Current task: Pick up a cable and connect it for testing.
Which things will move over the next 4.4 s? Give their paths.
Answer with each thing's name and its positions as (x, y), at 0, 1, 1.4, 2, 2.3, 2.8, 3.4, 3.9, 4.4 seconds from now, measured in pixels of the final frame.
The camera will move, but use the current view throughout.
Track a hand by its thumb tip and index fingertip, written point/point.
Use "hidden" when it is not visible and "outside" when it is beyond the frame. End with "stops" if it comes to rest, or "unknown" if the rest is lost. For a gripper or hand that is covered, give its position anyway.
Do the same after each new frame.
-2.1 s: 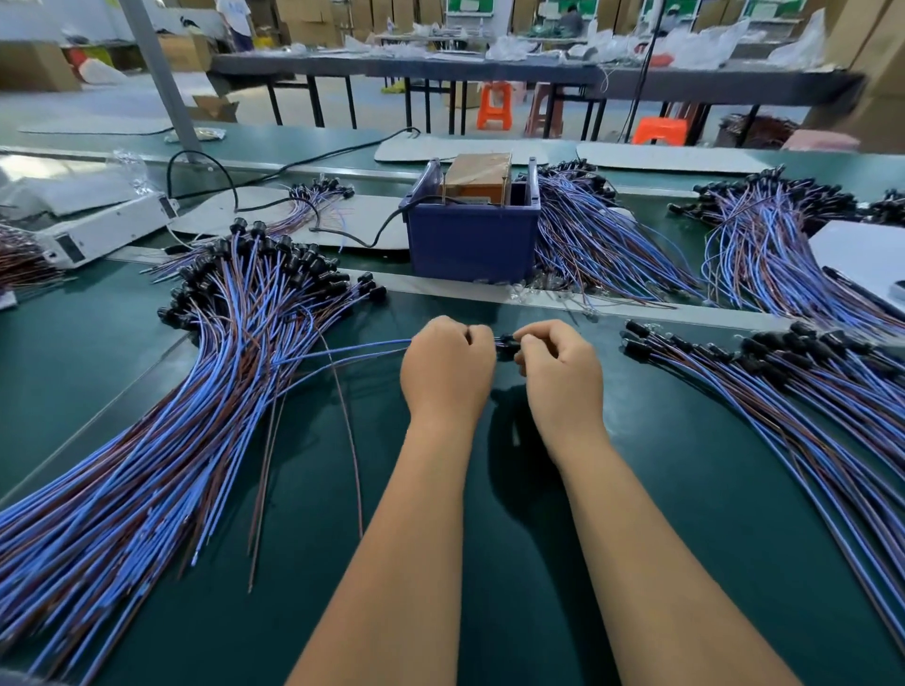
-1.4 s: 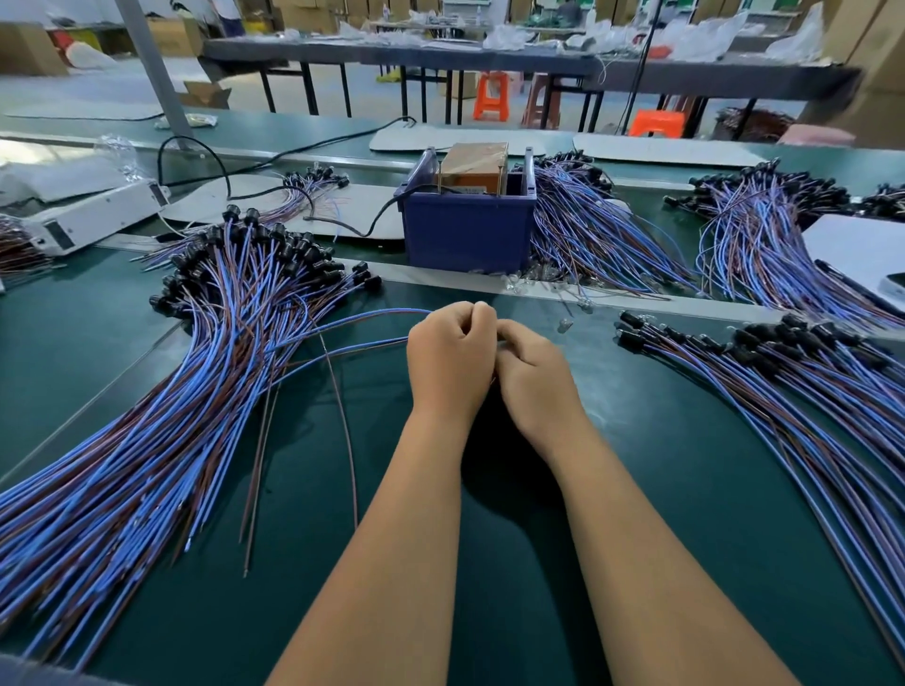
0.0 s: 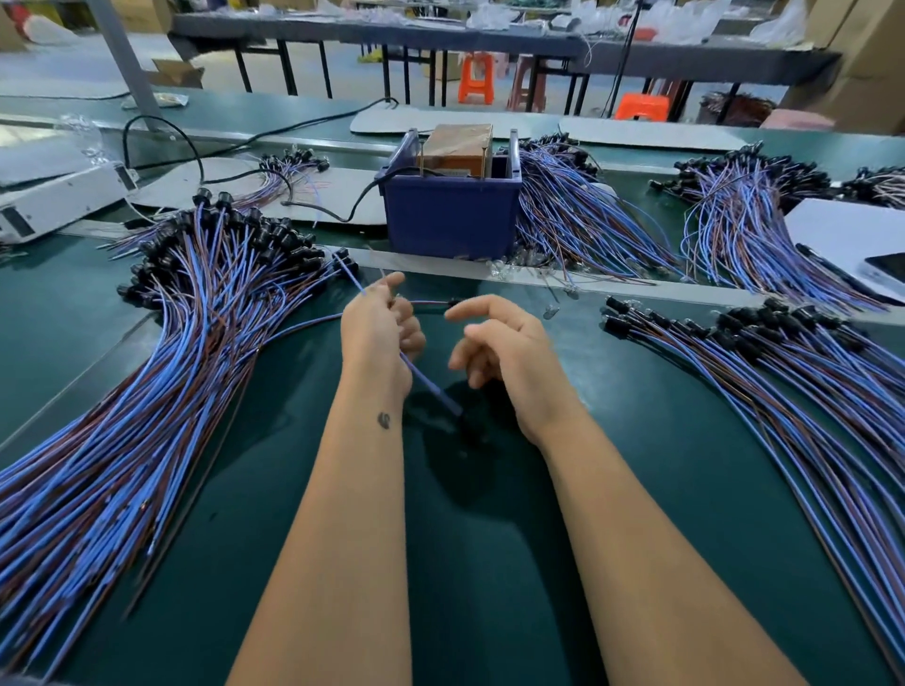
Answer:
blue and brown cable with bulb socket: (407, 361) (488, 362) (491, 358) (488, 356) (487, 356) (486, 356) (486, 356) (488, 359) (474, 362)
left hand: (387, 296)/(404, 281) (443, 310)/(460, 286) (440, 308)/(464, 310) (423, 300)/(444, 293) (422, 292)/(445, 282) (413, 292)/(432, 278) (413, 291)/(430, 276) (414, 293)/(431, 277) (464, 289)/(487, 278)
right hand: (466, 333)/(446, 327) (501, 304)/(490, 308) (493, 305)/(484, 296) (488, 304)/(477, 292) (488, 304)/(476, 290) (484, 306)/(471, 293) (490, 302)/(477, 290) (493, 303)/(481, 290) (473, 312)/(462, 294)

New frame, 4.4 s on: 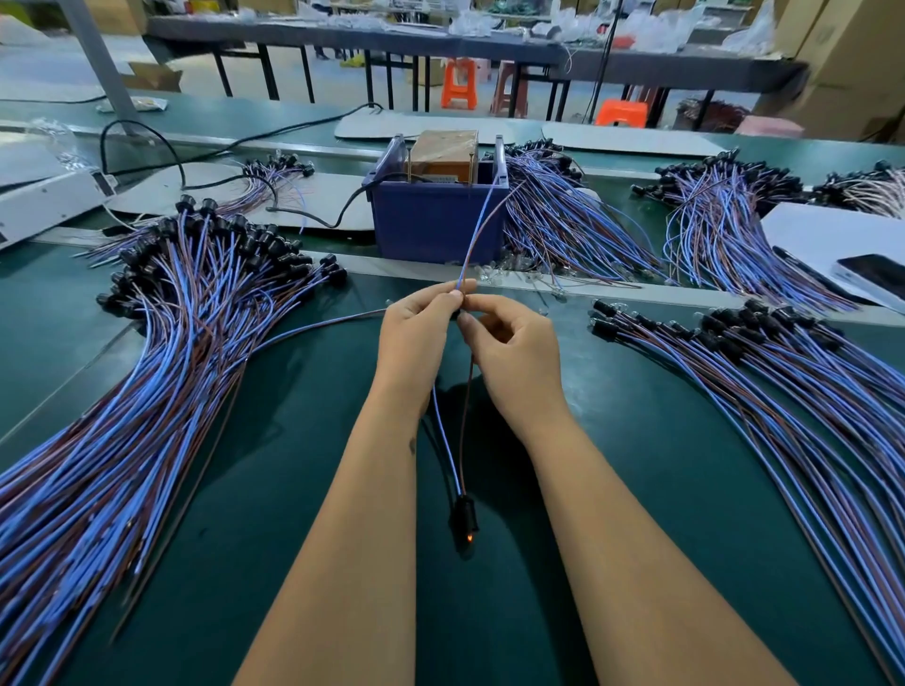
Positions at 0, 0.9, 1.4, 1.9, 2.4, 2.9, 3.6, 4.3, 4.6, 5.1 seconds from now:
blue and brown cable with bulb socket: (468, 368) (527, 314) (629, 444) (817, 429) (772, 464) stops
blue and brown cable with bulb socket: (290, 334) (290, 334) (290, 334) (290, 334) (290, 334) (304, 338) (524, 348) (481, 364) (484, 363) (491, 362)
left hand: (455, 294)/(477, 283) (489, 322)/(495, 304) (515, 350)/(550, 345) (497, 335)/(529, 327) (414, 335)/(402, 309) (396, 326)/(400, 298) (502, 333)/(524, 356) (463, 295)/(483, 308) (465, 304)/(483, 305) (433, 301)/(457, 300)
right hand: (464, 317)/(453, 300) (570, 284)/(538, 298) (578, 323)/(581, 355) (698, 345)/(720, 326) (473, 332)/(479, 323) (480, 323)/(470, 309) (527, 282)/(486, 303) (468, 322)/(461, 353) (471, 314)/(457, 329) (497, 309)/(486, 305)

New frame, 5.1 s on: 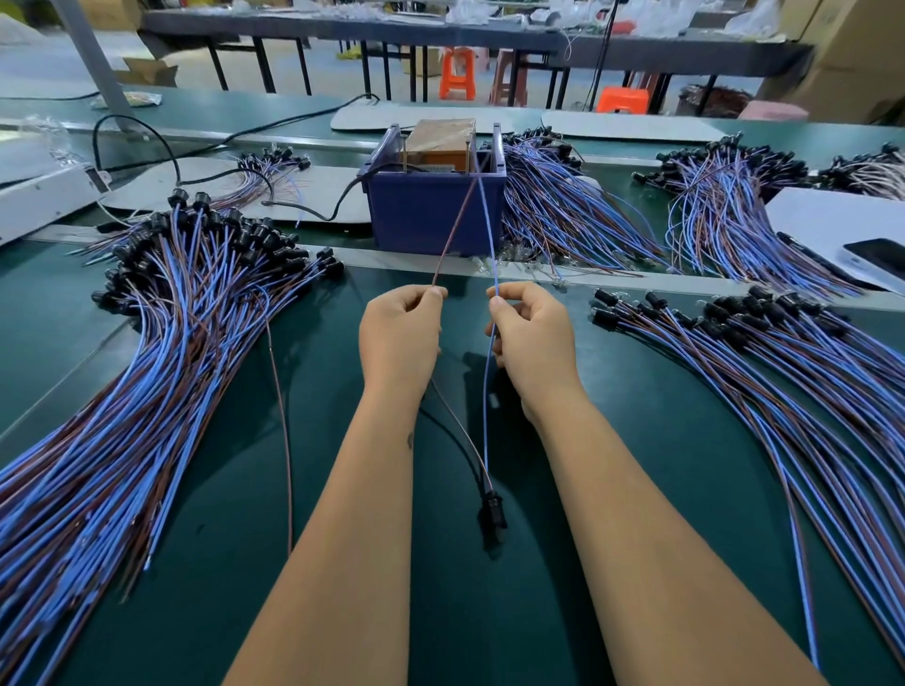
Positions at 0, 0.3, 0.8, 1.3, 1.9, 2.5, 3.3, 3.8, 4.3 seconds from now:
left hand: (431, 292)/(454, 291) (421, 292)/(443, 295) (395, 288)/(416, 281) (380, 283)/(402, 281) (380, 280)/(402, 276) (379, 278)/(400, 272) (384, 279)/(403, 272) (381, 277)/(400, 270) (422, 276)/(445, 269)

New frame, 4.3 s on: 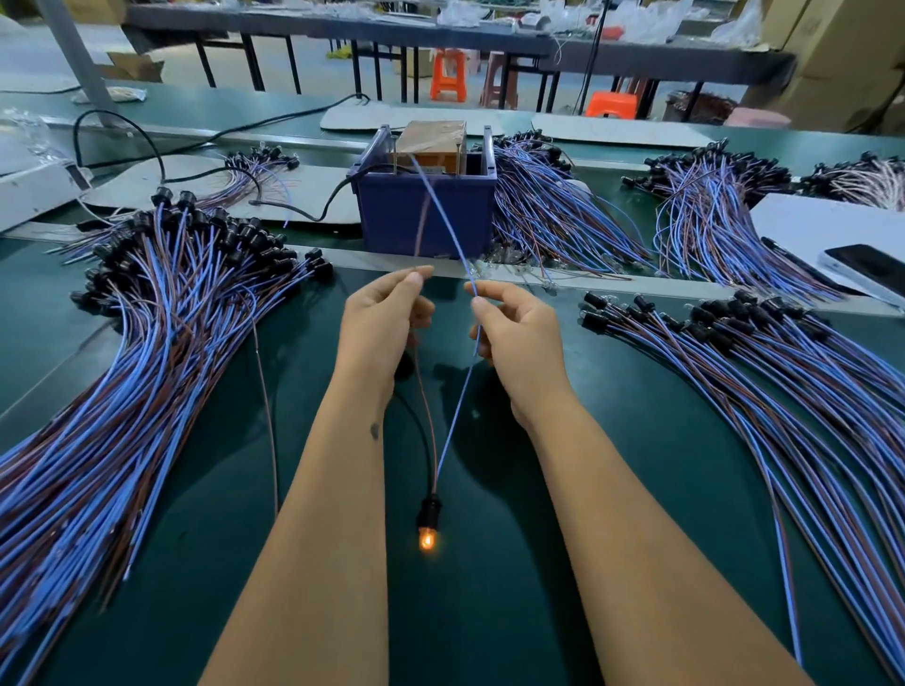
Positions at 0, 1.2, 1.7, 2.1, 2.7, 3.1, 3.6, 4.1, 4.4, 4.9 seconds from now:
blue and brown cable with bulb socket: (474, 354) (540, 343) (604, 407) (779, 398) hidden hidden hidden hidden hidden hidden
left hand: (412, 278)/(435, 271) (513, 371)/(546, 359) (503, 330)/(534, 329) (506, 329)/(537, 335) (378, 297)/(404, 278) (355, 312)/(368, 311) (323, 321)/(326, 307) (399, 311)/(382, 291) (292, 306)/(272, 282) (274, 291)/(264, 292)
right hand: (475, 301)/(463, 286) (552, 296)/(535, 295) (575, 317)/(574, 341) (651, 346)/(654, 333) (586, 333)/(598, 324) (437, 336)/(437, 326) (438, 338)/(431, 334) (443, 338)/(433, 332) (446, 332)/(434, 329) (451, 327)/(437, 329)

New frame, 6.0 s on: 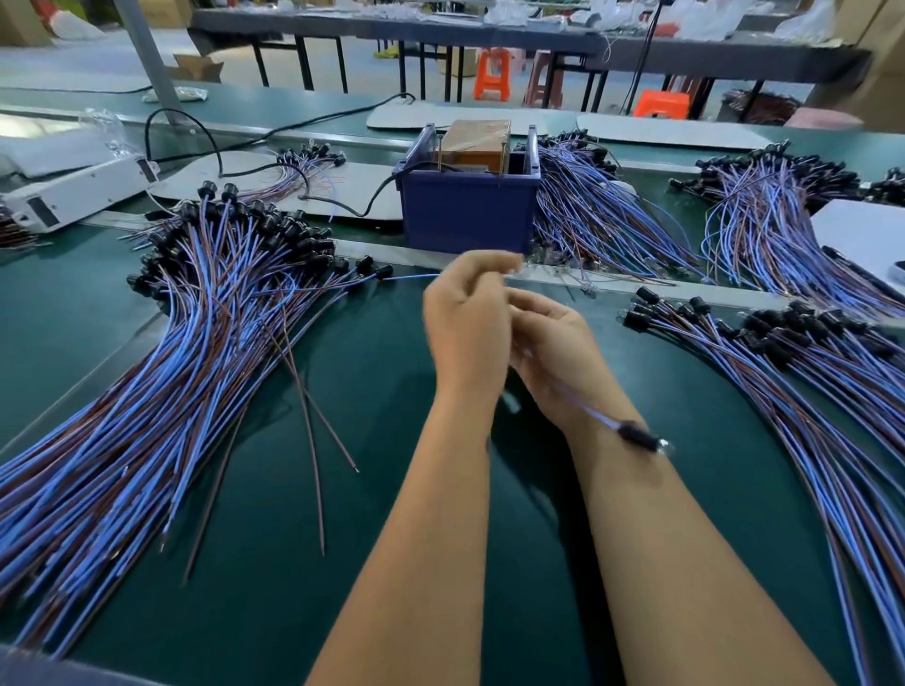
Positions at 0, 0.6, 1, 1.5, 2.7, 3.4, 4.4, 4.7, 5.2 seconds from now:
blue and brown cable with bulb socket: (512, 332) (501, 352) (486, 357) (485, 357) (500, 338) (491, 340) (492, 341) (491, 340) (483, 343)
left hand: (488, 293)/(526, 267) (344, 285)/(364, 270) (468, 286)/(497, 287) (473, 291)/(502, 299) (442, 296)/(463, 278) (432, 285)/(451, 277) (424, 288)/(443, 281) (422, 296)/(438, 283) (464, 287)/(482, 282)
right hand: (505, 311)/(486, 291) (492, 303)/(498, 282) (476, 311)/(470, 311) (488, 310)/(480, 313) (516, 300)/(511, 293) (518, 303)/(514, 296) (512, 303)/(504, 295) (511, 304)/(502, 295) (492, 302)/(485, 296)

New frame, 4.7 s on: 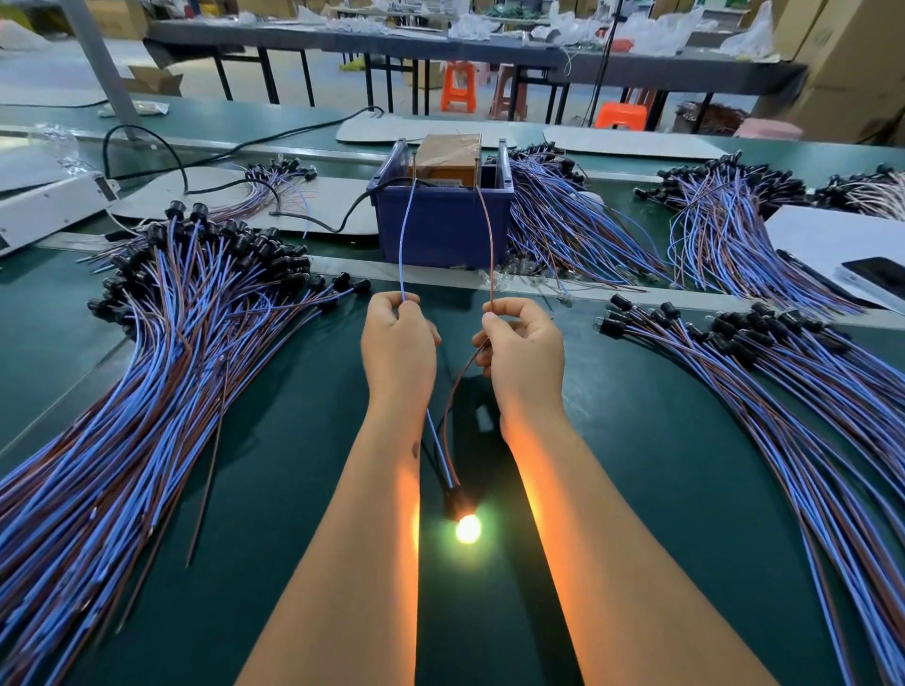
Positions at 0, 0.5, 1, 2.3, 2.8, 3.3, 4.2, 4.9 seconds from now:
blue and brown cable with bulb socket: (474, 354) (466, 357) (454, 351) (623, 437) (699, 427) hidden hidden hidden
left hand: (402, 312)/(418, 298) (445, 302)/(462, 297) (422, 282)/(430, 293) (470, 355)/(514, 344) (468, 359)/(514, 347) (471, 355)/(515, 347) (321, 343)/(313, 333) (339, 301)/(363, 293)
right hand: (491, 317)/(483, 308) (473, 316)/(466, 310) (441, 333)/(443, 302) (598, 344)/(598, 319) (621, 376)/(611, 359) (552, 351)/(553, 343) (463, 348)/(438, 344) (462, 339)/(437, 339)

